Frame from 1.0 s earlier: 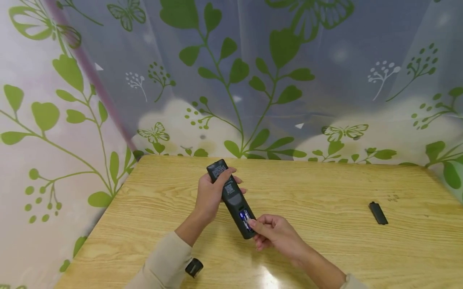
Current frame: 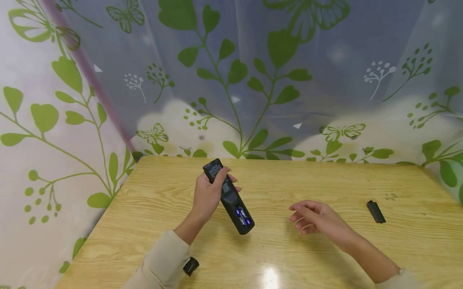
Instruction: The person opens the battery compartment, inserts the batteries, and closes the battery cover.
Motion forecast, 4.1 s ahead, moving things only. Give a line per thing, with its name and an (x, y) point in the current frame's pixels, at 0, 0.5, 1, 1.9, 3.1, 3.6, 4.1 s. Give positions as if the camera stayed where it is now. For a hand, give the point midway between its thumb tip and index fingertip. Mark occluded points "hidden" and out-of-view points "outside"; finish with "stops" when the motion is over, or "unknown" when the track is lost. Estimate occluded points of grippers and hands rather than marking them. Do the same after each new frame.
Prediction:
black battery cover: (376, 211) (376, 211) (376, 211) (375, 209) (361, 208) (310, 207) (258, 216)
right hand: (290, 204) (343, 187) (361, 190) (360, 201) (348, 199) (300, 196) (254, 207)

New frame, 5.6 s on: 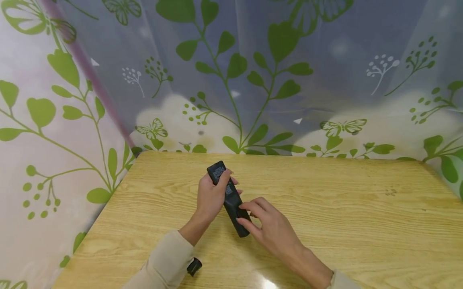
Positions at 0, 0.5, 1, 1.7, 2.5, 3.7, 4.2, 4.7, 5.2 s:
black remote control: (231, 199) (230, 199) (230, 199) (231, 197) (231, 198) (231, 195) (235, 194) (238, 191) (241, 193)
black battery cover: (243, 218) (242, 219) (243, 219) (245, 219) (244, 219) (246, 215) (250, 213) (253, 211) hidden
right hand: (239, 212) (238, 209) (242, 202) (243, 208) (243, 208) (239, 208) (242, 205) (245, 203) (246, 203)

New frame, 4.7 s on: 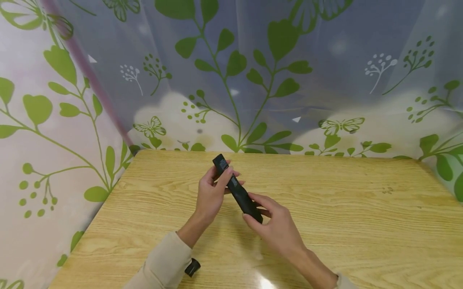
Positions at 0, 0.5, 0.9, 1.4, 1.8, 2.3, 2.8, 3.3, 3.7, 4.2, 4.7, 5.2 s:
black remote control: (237, 189) (240, 191) (241, 190) (242, 190) (243, 191) (249, 193) (257, 198) (265, 199) (268, 202) (269, 204) stops
left hand: (232, 164) (230, 163) (230, 163) (230, 164) (232, 166) (237, 167) (246, 170) (252, 173) (256, 178) (259, 181) (260, 184) (261, 188)
right hand: (244, 202) (245, 201) (247, 200) (248, 200) (250, 202) (259, 195) (263, 193) (269, 193) (273, 197) (275, 199) (275, 203) (277, 203)

